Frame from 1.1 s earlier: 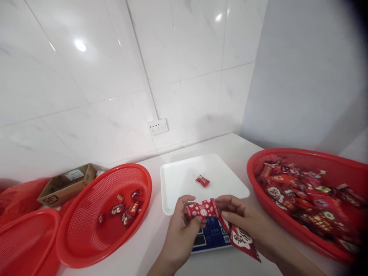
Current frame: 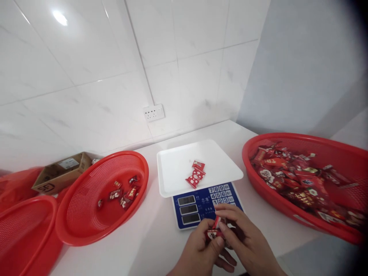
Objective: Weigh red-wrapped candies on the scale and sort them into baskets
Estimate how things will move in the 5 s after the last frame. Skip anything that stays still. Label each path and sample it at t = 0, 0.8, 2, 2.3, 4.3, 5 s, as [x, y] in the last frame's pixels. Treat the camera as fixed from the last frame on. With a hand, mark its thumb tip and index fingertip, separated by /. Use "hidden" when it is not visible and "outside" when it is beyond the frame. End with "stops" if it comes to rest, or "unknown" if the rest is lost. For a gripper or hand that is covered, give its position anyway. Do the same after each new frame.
dark red candy packet with white label: [214, 234] [178, 196] [178, 167] stops
small red candy with white lettering: [217, 222] [211, 176] [211, 176] [209, 173] stops
left hand: [224, 234]/[224, 229] [181, 195]/[179, 190] [211, 242]/[214, 243] [203, 233]/[203, 234] unknown
right hand: [221, 222]/[214, 216] [231, 188]/[227, 177] [224, 177]/[207, 171] [214, 173]/[204, 171] [321, 172]/[321, 173] [299, 178]/[297, 181]

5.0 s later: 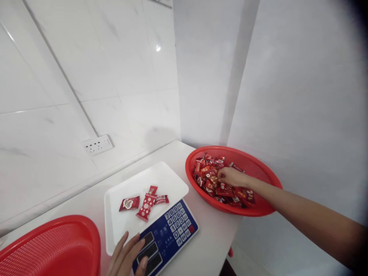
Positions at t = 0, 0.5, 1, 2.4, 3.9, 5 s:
dark red candy with gold lettering: [220, 176] [190, 242] outside [136, 195] stops
red candy with white print: hidden [210, 245] outside outside [160, 201] [161, 201]
right hand: [220, 181]/[220, 183] [198, 229]/[198, 239] outside [180, 275]/[170, 261] [155, 199]/[154, 182] outside

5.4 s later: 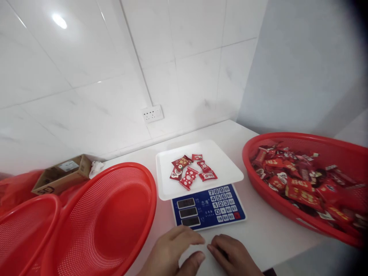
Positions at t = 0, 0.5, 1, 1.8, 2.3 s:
dark red candy packet with white label: [177, 173] [167, 176] [152, 179] [81, 256] [81, 256]
dark red candy with gold lettering: [182, 163] [183, 163] [160, 162] [125, 189] [125, 189]
red candy with white print: [208, 176] [208, 176] [208, 176] [206, 172] [145, 195]
left hand: [200, 256]/[208, 244] [184, 168]/[183, 158] [154, 169]/[159, 162] [146, 228]/[158, 199] [141, 224]/[161, 195]

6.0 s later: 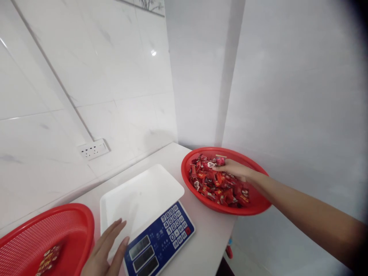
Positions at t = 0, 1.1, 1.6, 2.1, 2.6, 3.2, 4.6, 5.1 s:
dark red packet with round white logo: [214, 163] [144, 206] [144, 206] [144, 206] [143, 206] [145, 196] stops
maroon candy packet: hidden hidden hidden [111, 209] [131, 209] [152, 201] stops
small red candy with gold end: hidden [122, 222] [121, 224] [118, 225] [114, 227] [109, 230] [128, 214] [128, 214]
left hand: [124, 240]/[124, 224] [120, 202]/[121, 203] [119, 205]/[118, 199] [114, 207]/[106, 199] [126, 212]/[124, 214] [105, 232]/[98, 223] [146, 228]/[150, 215] outside
right hand: [210, 168]/[210, 169] [140, 188]/[140, 181] [137, 192]/[135, 190] [141, 195]/[138, 186] [140, 200]/[138, 201] [177, 207]/[173, 200] [188, 226]/[183, 217] [211, 197]/[201, 193]

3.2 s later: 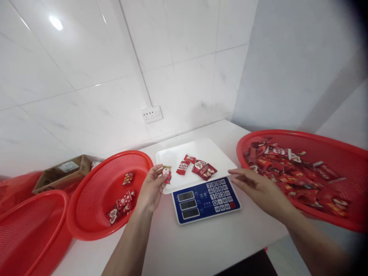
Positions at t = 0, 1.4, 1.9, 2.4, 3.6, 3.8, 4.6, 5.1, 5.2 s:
small red candy with gold end: [167, 173] [181, 168] stops
orange-red candy: hidden hidden hidden hidden [204, 179] [192, 176] [187, 174] stops
bright red candy with small picture: hidden hidden hidden hidden [191, 206] [191, 207] [195, 219] [213, 236] [212, 237]
left hand: [166, 173]/[161, 165] [201, 182]/[203, 174] [183, 226]/[185, 231] [188, 228]/[192, 227] [190, 205]/[191, 197] [189, 206]/[191, 199] [195, 220]/[196, 217] [216, 239]/[212, 244] [215, 237]/[211, 247]
right hand: [232, 177]/[226, 170] [243, 197]/[235, 188] [276, 184]/[259, 176] unknown

